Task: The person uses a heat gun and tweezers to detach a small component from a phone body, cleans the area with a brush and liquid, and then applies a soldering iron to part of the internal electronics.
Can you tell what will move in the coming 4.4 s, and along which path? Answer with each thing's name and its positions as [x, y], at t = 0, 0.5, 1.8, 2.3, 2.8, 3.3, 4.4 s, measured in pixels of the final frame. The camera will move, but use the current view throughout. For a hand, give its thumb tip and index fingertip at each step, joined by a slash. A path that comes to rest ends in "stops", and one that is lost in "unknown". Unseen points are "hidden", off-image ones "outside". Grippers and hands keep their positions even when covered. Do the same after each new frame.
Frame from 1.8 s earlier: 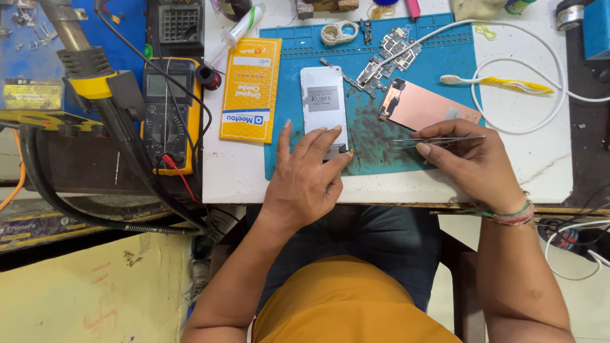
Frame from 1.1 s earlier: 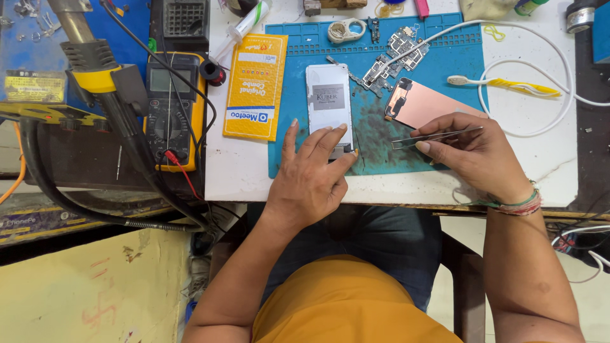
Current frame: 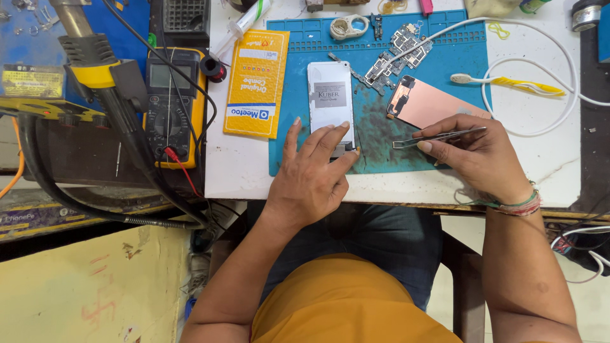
metal tweezers: [439, 136] [407, 143] [399, 146] [399, 147] [400, 148] [402, 147] [421, 138]
black and yellow heat gun: [104, 91] [104, 91] [104, 91] [104, 91] [104, 91] [104, 91] [102, 103]
left hand: [341, 178]/[352, 155] [342, 178]/[351, 154] [342, 172]/[347, 150] [342, 172]/[347, 150] [342, 172]/[347, 152] [342, 172]/[347, 152] [143, 154]/[120, 152]
right hand: [425, 147]/[423, 136] [396, 153]/[394, 141] [388, 155]/[387, 144] [387, 156]/[386, 144] [387, 156]/[386, 143] [389, 156]/[390, 142] [404, 141]/[398, 132]

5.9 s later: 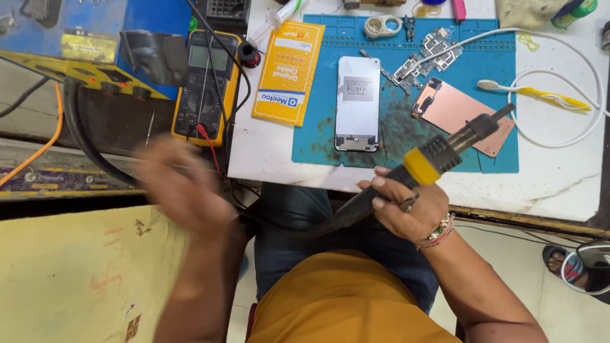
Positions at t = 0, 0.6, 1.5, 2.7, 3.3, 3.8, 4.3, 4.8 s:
metal tweezers: [408, 203] [404, 199] [397, 189] [440, 85] [440, 111] [435, 124] [432, 128] [430, 128]
black and yellow heat gun: [407, 174] [403, 171] [398, 166] [343, 50] [340, 48] [343, 53] stops
left hand: [187, 152]/[185, 153] [127, 110]/[80, 85] [344, 244]/[341, 230] outside/[344, 17] [356, 11]/[344, 38] [369, 13]/[348, 38] [371, 11]/[350, 39] [374, 15]/[353, 40]
right hand: [373, 194]/[379, 197] [372, 192]/[379, 197] [366, 195]/[368, 190] [436, 79]/[422, 76] [424, 117]/[424, 108] [416, 133]/[415, 127] [413, 138]/[413, 134] [412, 140]/[412, 135]

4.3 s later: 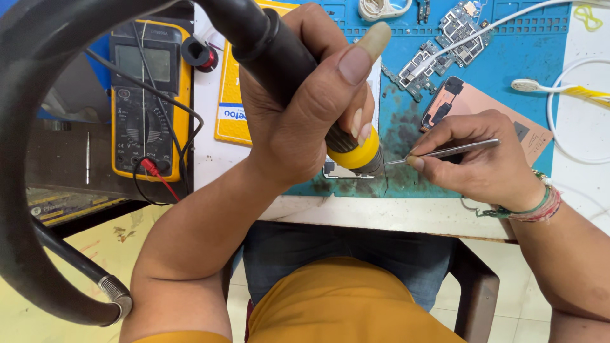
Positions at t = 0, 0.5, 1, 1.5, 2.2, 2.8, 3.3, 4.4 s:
left hand: [366, 54]/[332, 92] [371, 60]/[336, 94] [372, 62]/[337, 95] [373, 62]/[338, 95] [378, 67]/[341, 95] [380, 66]/[344, 94] [379, 64]/[342, 95] [376, 61]/[339, 93]

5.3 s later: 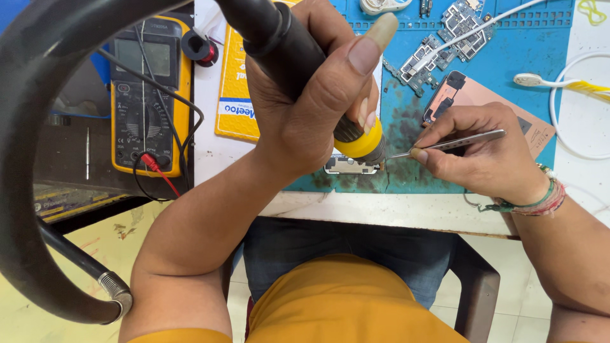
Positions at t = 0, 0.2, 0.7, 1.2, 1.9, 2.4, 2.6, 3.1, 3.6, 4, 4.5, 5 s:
left hand: [372, 47]/[341, 85] [373, 49]/[342, 82] [372, 50]/[340, 84] [379, 58]/[348, 90] [377, 58]/[346, 88] [375, 57]/[345, 86] [377, 58]/[347, 87] [377, 56]/[347, 85] [370, 51]/[343, 80] [354, 40]/[337, 71] [359, 43]/[347, 71] [358, 43]/[343, 71]

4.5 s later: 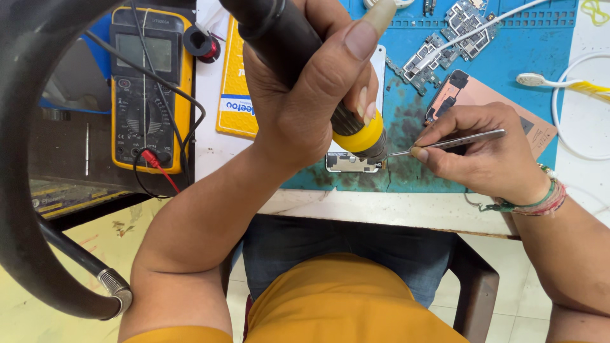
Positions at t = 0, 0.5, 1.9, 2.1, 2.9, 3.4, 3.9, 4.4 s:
left hand: [364, 39]/[351, 67] [363, 40]/[346, 68] [377, 47]/[346, 79] [375, 47]/[349, 77] [380, 48]/[343, 80] [380, 47]/[344, 79] [376, 46]/[345, 79] [351, 36]/[338, 67]

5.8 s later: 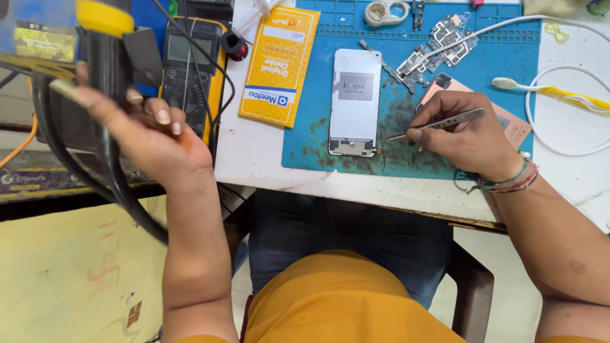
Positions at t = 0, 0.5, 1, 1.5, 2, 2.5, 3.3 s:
metal tweezers: [437, 125] [436, 125] [451, 111] [446, 113] [401, 116] [421, 126] [435, 137]
black and yellow heat gun: [105, 48] [123, 69] stops
white magnifying loupe: [387, 13] [387, 13] [387, 13] [383, 10] [344, 133] [370, 145] [375, 151]
left hand: [83, 107]/[100, 81] [266, 129]/[269, 121] [389, 38]/[376, 12] [389, 22]/[368, 8] [343, 148]/[329, 120] [361, 164]/[357, 134] [371, 173]/[362, 144]
right hand: [413, 136]/[416, 130] [414, 134]/[416, 129] [427, 115]/[431, 112] [423, 118]/[426, 112] [394, 128]/[387, 110] [400, 135]/[395, 119] [409, 129]/[407, 122]

